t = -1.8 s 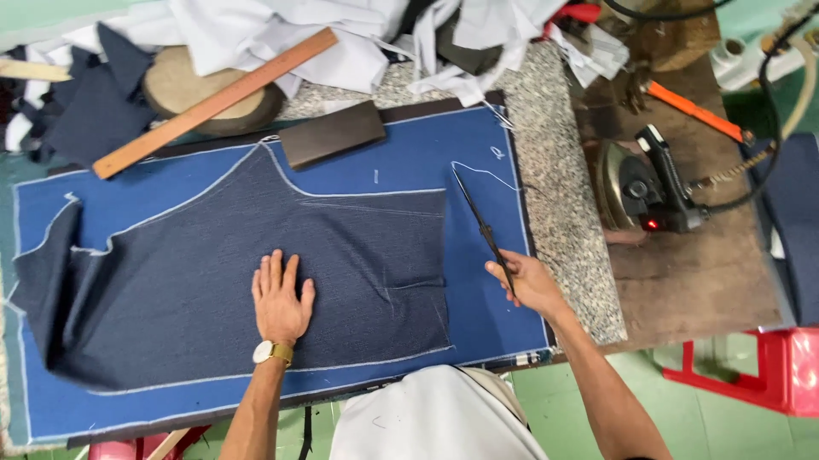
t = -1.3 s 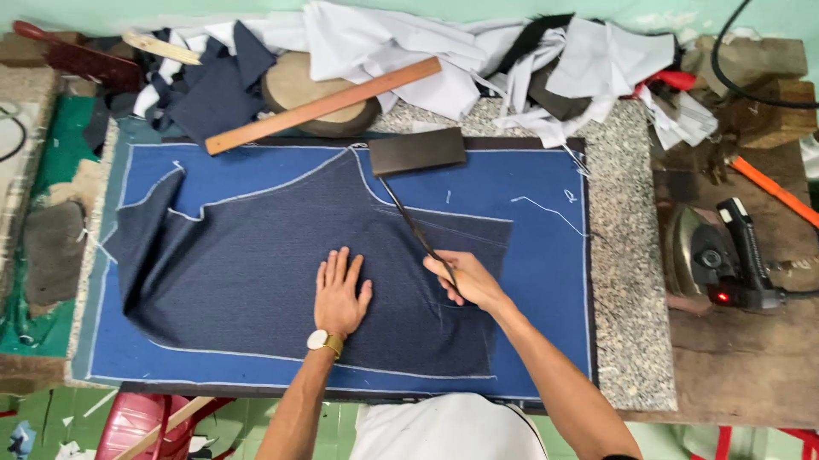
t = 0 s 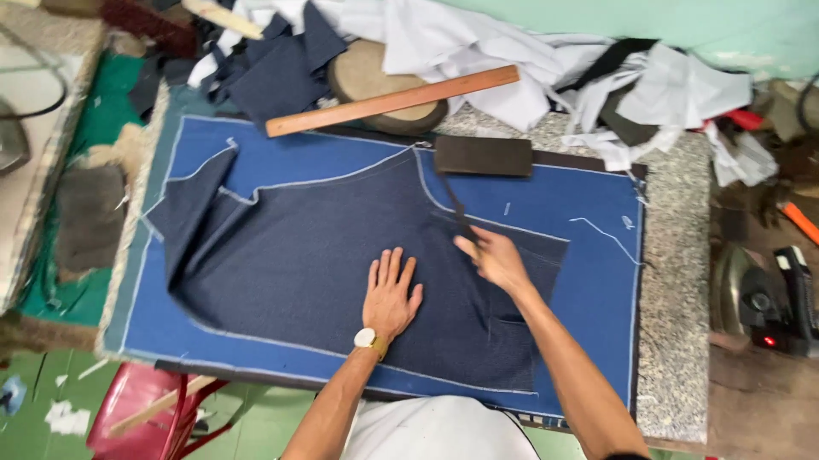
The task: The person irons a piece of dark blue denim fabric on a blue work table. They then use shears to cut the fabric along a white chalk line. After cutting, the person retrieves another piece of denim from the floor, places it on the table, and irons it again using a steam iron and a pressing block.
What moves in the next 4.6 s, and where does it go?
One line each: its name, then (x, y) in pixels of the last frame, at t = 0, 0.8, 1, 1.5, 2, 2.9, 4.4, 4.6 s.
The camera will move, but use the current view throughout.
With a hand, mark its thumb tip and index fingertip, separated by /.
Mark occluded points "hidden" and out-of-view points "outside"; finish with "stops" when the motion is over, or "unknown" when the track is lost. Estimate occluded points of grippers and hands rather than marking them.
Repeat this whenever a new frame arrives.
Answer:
dark blue denim trouser panel: (365, 268) (375, 277) (355, 274) (345, 265) (449, 280) (456, 288) (457, 258) (465, 262)
large black tailor's shears: (461, 220) (648, 381) (641, 393) (656, 408) (671, 411) (657, 356) outside (586, 455)
left hand: (421, 286)/(413, 259) (172, 222)/(160, 242) (173, 225)/(157, 244) (176, 178)/(176, 195) (578, 356)/(581, 351) (573, 388)/(569, 375) (581, 296)/(594, 267) (577, 338)/(591, 313)
right hand: (459, 241)/(468, 230) (635, 414)/(621, 415) (624, 429)/(612, 420) (625, 436)/(610, 435) (638, 438)/(626, 426) (643, 389)/(642, 378) outside outside

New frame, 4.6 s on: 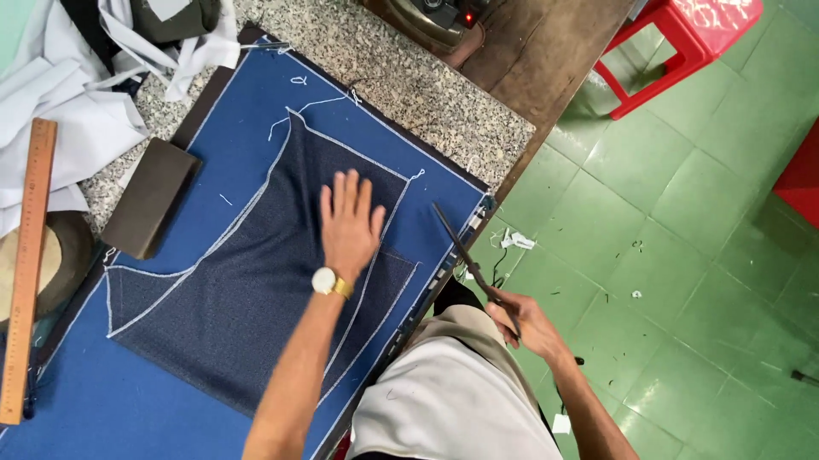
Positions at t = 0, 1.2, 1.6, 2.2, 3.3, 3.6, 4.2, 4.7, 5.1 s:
dark blue denim trouser panel: (256, 281) (264, 289) (249, 326) (237, 377) (195, 383) stops
large black tailor's shears: (473, 268) (463, 205) (356, 127) (271, 108) (279, 102) stops
left hand: (384, 207)/(368, 180) (391, 226)/(380, 201) (281, 294)/(285, 277) outside (274, 330)/(243, 310) (269, 331)/(237, 312) (266, 337)/(237, 316) (268, 366)/(236, 365) (269, 367)/(237, 365)
right hand: (488, 307)/(484, 290) (475, 247)/(478, 228) (389, 150)/(381, 125) (324, 113)/(303, 94) (322, 232)/(313, 203) (327, 229)/(313, 203) (334, 283)/(327, 254) (365, 238)/(359, 206) (423, 46)/(417, 0)

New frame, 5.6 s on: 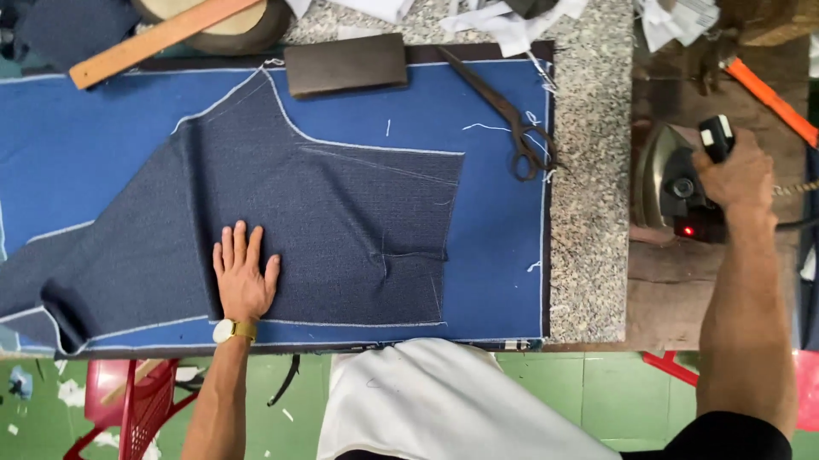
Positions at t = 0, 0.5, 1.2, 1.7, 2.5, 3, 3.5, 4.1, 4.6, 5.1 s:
steam iron with black handle: (694, 185) (699, 206) (552, 307) (464, 269) (437, 263) (474, 269) (426, 260) (450, 265) (465, 268) (437, 264)
left hand: (276, 258)/(258, 229) (262, 260)/(244, 230) (401, 278)/(403, 233) (399, 288)/(403, 231) (356, 271)/(339, 221) (377, 286)/(373, 224) (311, 268)/(277, 216) (364, 272)/(348, 219) (382, 284)/(374, 220) (287, 275)/(262, 241)
right hand: (697, 153)/(726, 141) (698, 172)/(712, 182) (523, 309)/(543, 277) (407, 295)/(430, 276) (379, 279)/(394, 274) (424, 287)/(436, 271) (370, 277)/(385, 269) (392, 278)/(408, 276) (410, 282)/(427, 277) (380, 279)/(398, 275)

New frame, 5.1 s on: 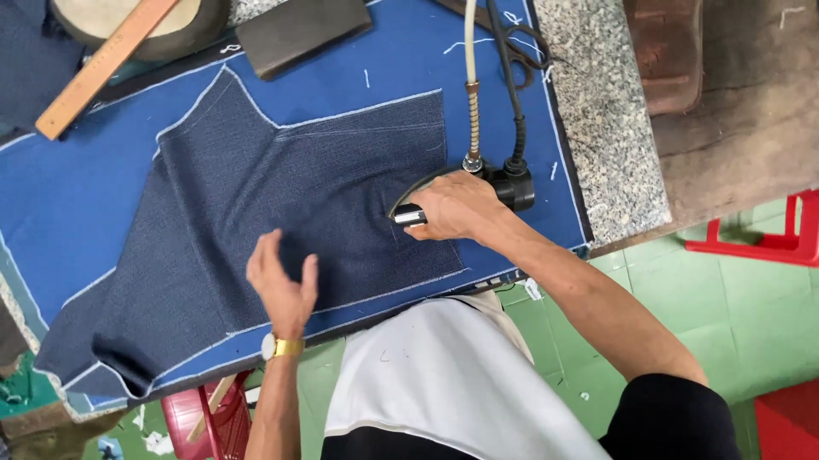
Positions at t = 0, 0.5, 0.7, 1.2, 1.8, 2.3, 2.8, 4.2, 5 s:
steam iron with black handle: (461, 199) (451, 200) (469, 195) (495, 189) (433, 198) (394, 208) (398, 209) (557, 184) (711, 46)
dark rectangular pressing block: (305, 33) (305, 33) (305, 33) (305, 33) (305, 33) (305, 33) (306, 38) (402, 215) (414, 209)
left hand: (317, 258)/(281, 230) (358, 253)/(326, 225) (392, 232)/(362, 195) (410, 235)/(379, 179) (329, 243)/(278, 193) (305, 104)/(257, 46) (318, 86)/(273, 31) (403, 244)/(398, 190) (413, 228)/(411, 181)
right hand: (410, 228)/(426, 219) (408, 229)/(424, 218) (427, 225)/(444, 214) (450, 219)/(466, 206) (383, 231)/(400, 221) (343, 255)/(366, 231) (338, 253)/(367, 231) (503, 200)/(524, 203) outside/(718, 35)

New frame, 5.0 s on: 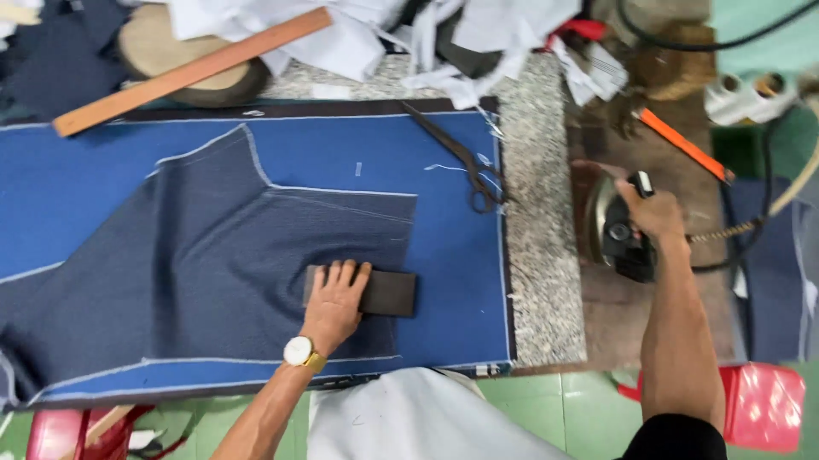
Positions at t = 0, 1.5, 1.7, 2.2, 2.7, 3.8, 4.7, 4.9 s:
dark blue denim trouser panel: (198, 268) (198, 268) (198, 268) (198, 268) (205, 260) (232, 288) (212, 273) (212, 273)
dark rectangular pressing block: (362, 290) (355, 129) (353, 102) (357, 91) stops
left hand: (358, 307)/(367, 264) (327, 327)/(311, 305) (328, 334)/(310, 308) (331, 342)/(314, 308) (310, 366)/(304, 325) (147, 207)/(123, 194) (300, 290)/(288, 261) (311, 334)/(296, 309)
right hand: (620, 183)/(633, 221) (360, 187)/(364, 150) (345, 150)/(353, 111) (387, 350)/(382, 333) (383, 349)/(380, 340) (399, 243)/(400, 243) (515, 273)/(531, 258) (609, 236)/(639, 212)

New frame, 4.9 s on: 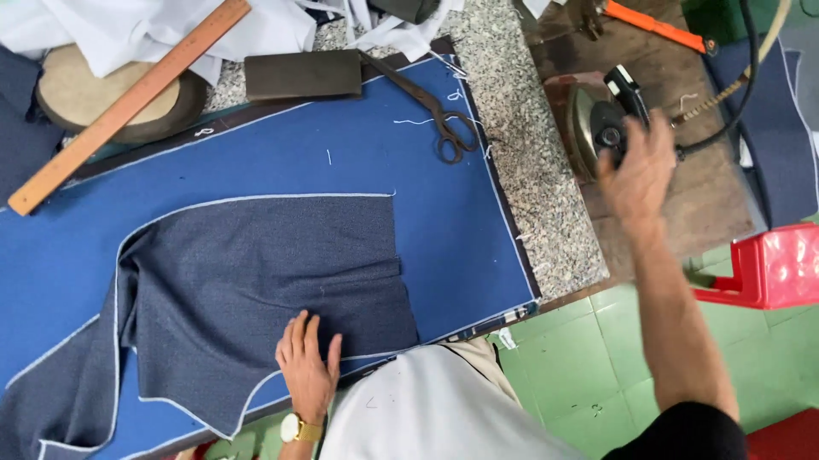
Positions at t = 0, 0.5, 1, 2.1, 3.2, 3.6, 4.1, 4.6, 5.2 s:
steam iron with black handle: (614, 128) (616, 133) (614, 194) (244, 210) (366, 271) (400, 287) (454, 258) (333, 254) (351, 275)
left hand: (336, 337)/(315, 317) (346, 343)/(325, 323) (337, 343)/(303, 327) (331, 355)/(273, 330) (327, 382)/(323, 377) (312, 363)/(308, 355) (284, 369)/(283, 364) (255, 349)/(256, 345) (254, 200)/(237, 176)
right hand: (604, 153)/(629, 119) (604, 102)/(617, 108) (588, 166)/(609, 167) (195, 251)/(213, 229) (335, 313)/(340, 301) (369, 332)/(378, 315) (414, 273)/(430, 253) (282, 305)/(295, 287) (305, 323)/(323, 301)

